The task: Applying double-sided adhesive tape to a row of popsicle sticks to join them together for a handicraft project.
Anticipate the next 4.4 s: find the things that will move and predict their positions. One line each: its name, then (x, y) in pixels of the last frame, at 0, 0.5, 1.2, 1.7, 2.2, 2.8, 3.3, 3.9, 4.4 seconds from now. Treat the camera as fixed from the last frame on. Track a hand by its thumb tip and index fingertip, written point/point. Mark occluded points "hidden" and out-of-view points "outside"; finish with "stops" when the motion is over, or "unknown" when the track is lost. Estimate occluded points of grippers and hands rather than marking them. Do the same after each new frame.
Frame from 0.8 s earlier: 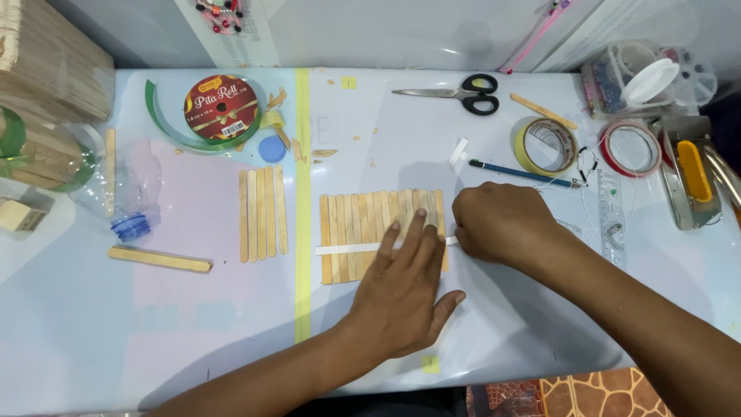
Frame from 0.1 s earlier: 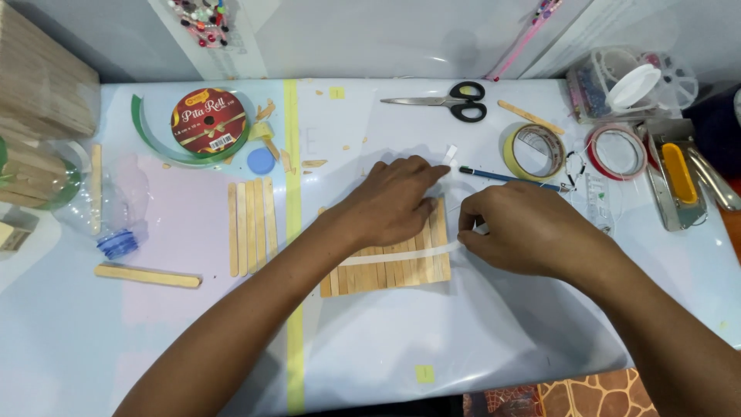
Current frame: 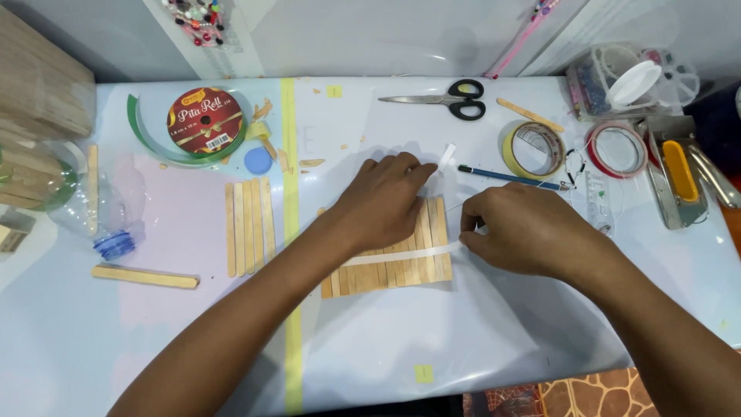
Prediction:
black-handled scissors: (445, 100) (445, 100) (445, 100) (443, 99) (483, 93) (554, 342) (475, 327) (456, 297) (454, 293)
white double-sided tape roll: hidden hidden (483, 234) (498, 224) stops
left hand: (414, 201)/(430, 172) (424, 230)/(449, 208) (469, 242)/(476, 181) (471, 240)/(478, 226) (475, 241)/(481, 227) (476, 245)/(483, 240) stops
right hand: (468, 235)/(474, 234) (467, 241)/(473, 243) (476, 202)/(473, 199) (484, 107)/(471, 90) (500, 127)/(510, 106) (553, 382)/(552, 363) (473, 360)/(495, 370) (450, 316)/(473, 330) (449, 314)/(471, 326)

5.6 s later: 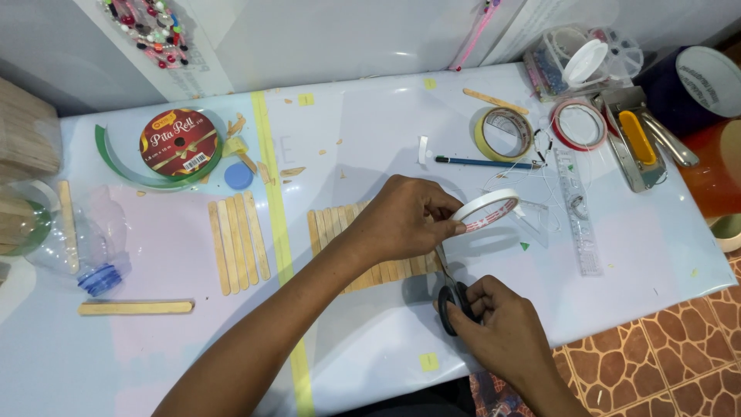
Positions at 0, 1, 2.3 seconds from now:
black-handled scissors: (448, 284) (451, 275) (478, 264)
white double-sided tape roll: (484, 210) (350, 145) (350, 140)
left hand: (462, 228)/(465, 225) (332, 147)/(323, 151) (448, 305)/(435, 243)
right hand: (447, 306)/(466, 314) (450, 305)/(467, 311) (473, 293)/(495, 297)

